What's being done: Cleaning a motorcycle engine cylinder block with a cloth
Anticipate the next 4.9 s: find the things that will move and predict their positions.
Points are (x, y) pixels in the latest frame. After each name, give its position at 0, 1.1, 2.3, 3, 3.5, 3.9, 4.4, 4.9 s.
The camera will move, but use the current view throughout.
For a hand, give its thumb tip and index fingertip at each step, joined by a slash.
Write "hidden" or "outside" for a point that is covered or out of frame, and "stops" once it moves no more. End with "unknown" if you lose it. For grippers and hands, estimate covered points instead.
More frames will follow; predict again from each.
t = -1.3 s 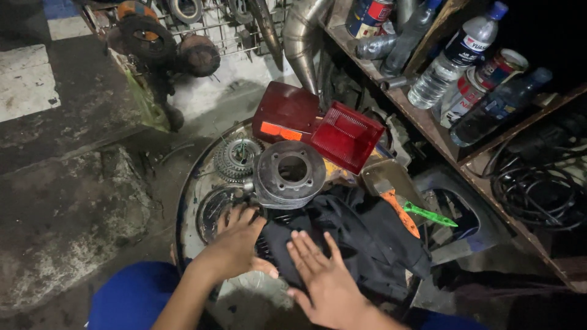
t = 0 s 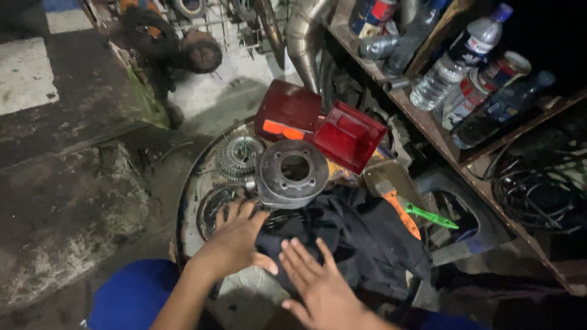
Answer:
left hand: (275, 276)/(268, 217) (273, 278)/(261, 229) (277, 277)/(264, 212) (278, 278)/(266, 211) (273, 280)/(268, 211) (271, 278)/(269, 211) (265, 265)/(267, 213) (265, 263)/(269, 211)
right hand: (282, 305)/(280, 257) (288, 298)/(287, 250) (291, 292)/(291, 246) (291, 286)/(293, 243) (283, 299)/(283, 250) (280, 301)/(278, 255) (291, 283)/(289, 241) (289, 289)/(286, 247)

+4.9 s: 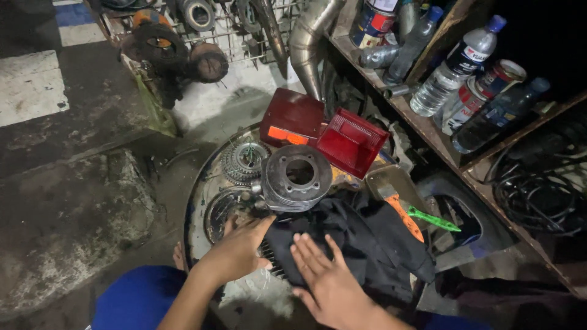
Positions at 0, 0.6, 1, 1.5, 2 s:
right hand: (295, 291)/(291, 249) (301, 280)/(300, 241) (299, 285)/(297, 246) (291, 303)/(288, 258) (291, 299)/(286, 261)

